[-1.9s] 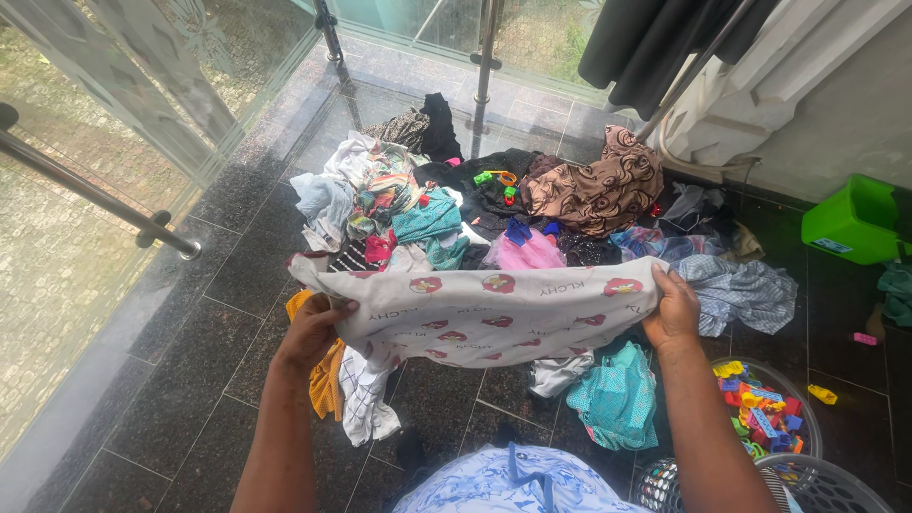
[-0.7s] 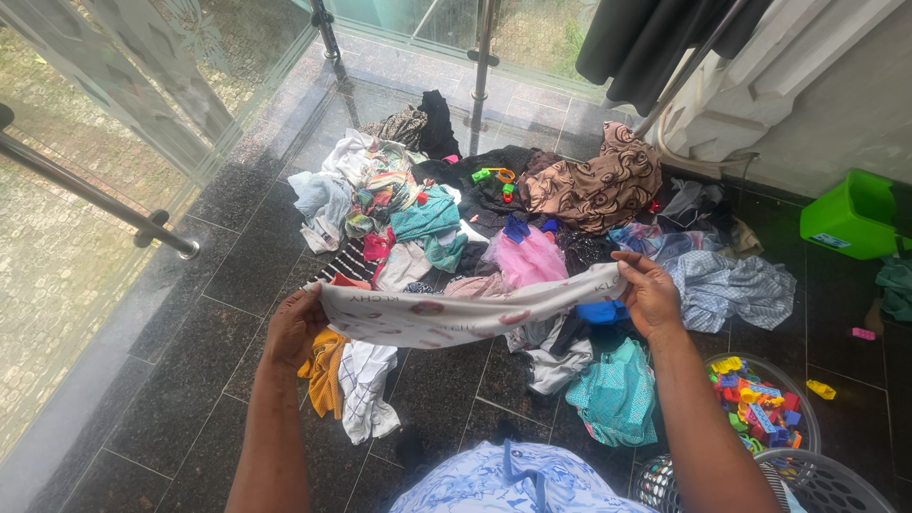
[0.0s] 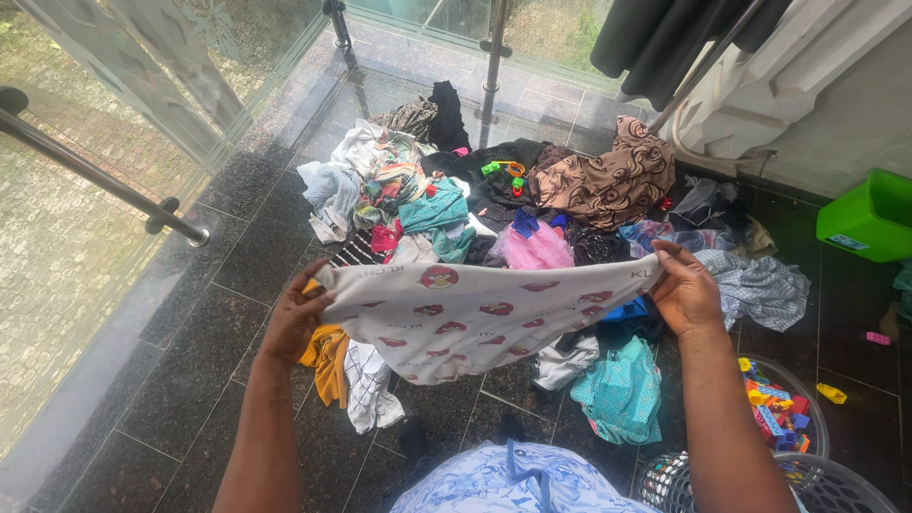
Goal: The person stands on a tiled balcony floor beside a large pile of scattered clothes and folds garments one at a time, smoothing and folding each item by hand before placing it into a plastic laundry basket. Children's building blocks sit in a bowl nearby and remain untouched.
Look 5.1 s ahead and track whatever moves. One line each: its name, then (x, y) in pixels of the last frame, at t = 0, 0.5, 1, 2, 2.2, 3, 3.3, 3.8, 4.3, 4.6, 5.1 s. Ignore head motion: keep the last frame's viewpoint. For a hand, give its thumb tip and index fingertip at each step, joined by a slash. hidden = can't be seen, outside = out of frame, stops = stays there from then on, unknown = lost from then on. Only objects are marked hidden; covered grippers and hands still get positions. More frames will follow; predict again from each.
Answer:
white cloth with red bird print: (475, 312) (493, 307) (482, 299) (472, 297) (469, 290) (489, 343) (547, 365) (533, 326) (509, 283) (496, 298) (497, 311)
left hand: (321, 289)/(317, 258) (325, 303)/(321, 278) (302, 274)/(307, 255) (281, 260)/(285, 244) (294, 262)/(280, 234) (154, 324)/(166, 297) (572, 264)/(568, 255) (545, 244)/(537, 247) (494, 237)/(487, 231) (424, 227)/(427, 229) (437, 237)/(440, 244)
right hand: (666, 253)/(658, 243) (666, 257)/(658, 245) (665, 262)/(660, 248) (651, 280)/(655, 260) (663, 273)/(668, 257) (853, 249)/(833, 240) (586, 251)/(569, 244) (580, 264)/(591, 245) (508, 324)/(523, 291) (590, 296)/(591, 273) (607, 265)/(614, 255)

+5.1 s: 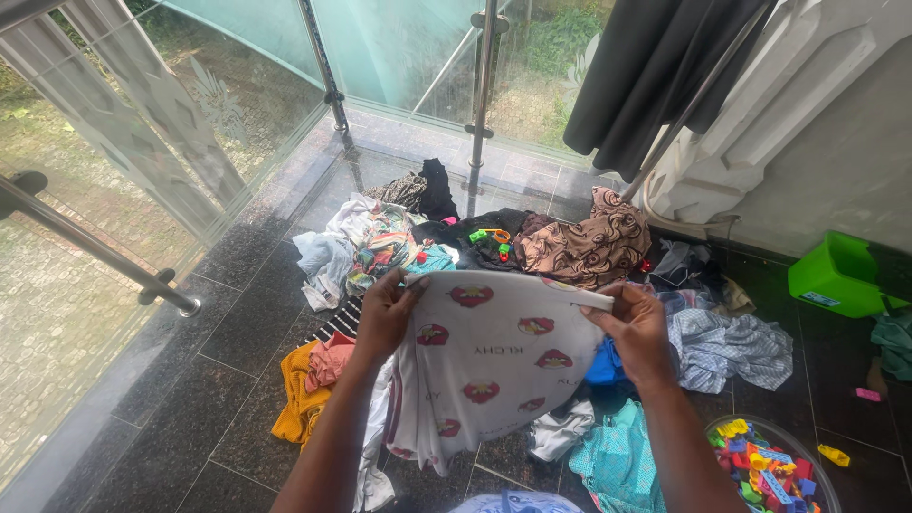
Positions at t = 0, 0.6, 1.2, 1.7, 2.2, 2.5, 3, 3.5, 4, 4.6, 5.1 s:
white cloth with red bird print: (484, 356) (519, 334) (504, 354) (540, 313) (492, 331) (501, 331) (509, 336) (498, 369) (516, 369) (495, 373) (440, 376)
left hand: (427, 286)/(430, 293) (512, 328)/(517, 297) (501, 301)/(509, 285) (425, 339)/(455, 344) (416, 352)/(477, 329) (420, 350)/(473, 321) (458, 343)/(482, 327) (477, 347)/(498, 342) (493, 354)/(507, 349) (473, 378)/(453, 363) (436, 381)/(447, 377)
right hand: (586, 311)/(591, 302) (550, 330)/(537, 314) (530, 350)/(517, 329) (571, 301)/(552, 281) (538, 325)/(498, 301) (553, 322)/(515, 296) (562, 305)/(543, 292) (545, 329)/(510, 332) (557, 354)/(516, 350) (519, 387)/(496, 373) (450, 382)/(459, 328)

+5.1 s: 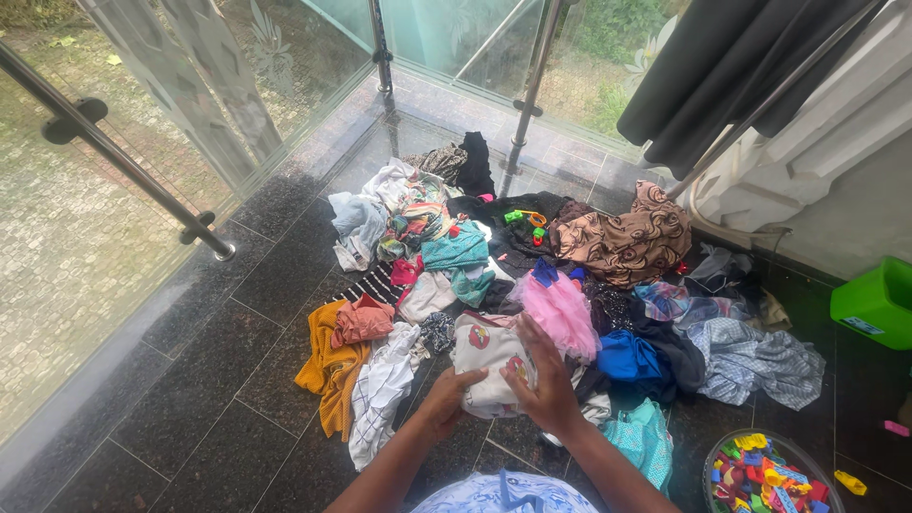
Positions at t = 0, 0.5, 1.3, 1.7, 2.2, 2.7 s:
white cloth with red bird print: (489, 365) (492, 433) outside outside outside outside
left hand: (484, 370)/(491, 366) (469, 421)/(490, 412) outside outside outside outside
right hand: (502, 373)/(517, 321) (502, 409)/(499, 374) outside outside outside outside

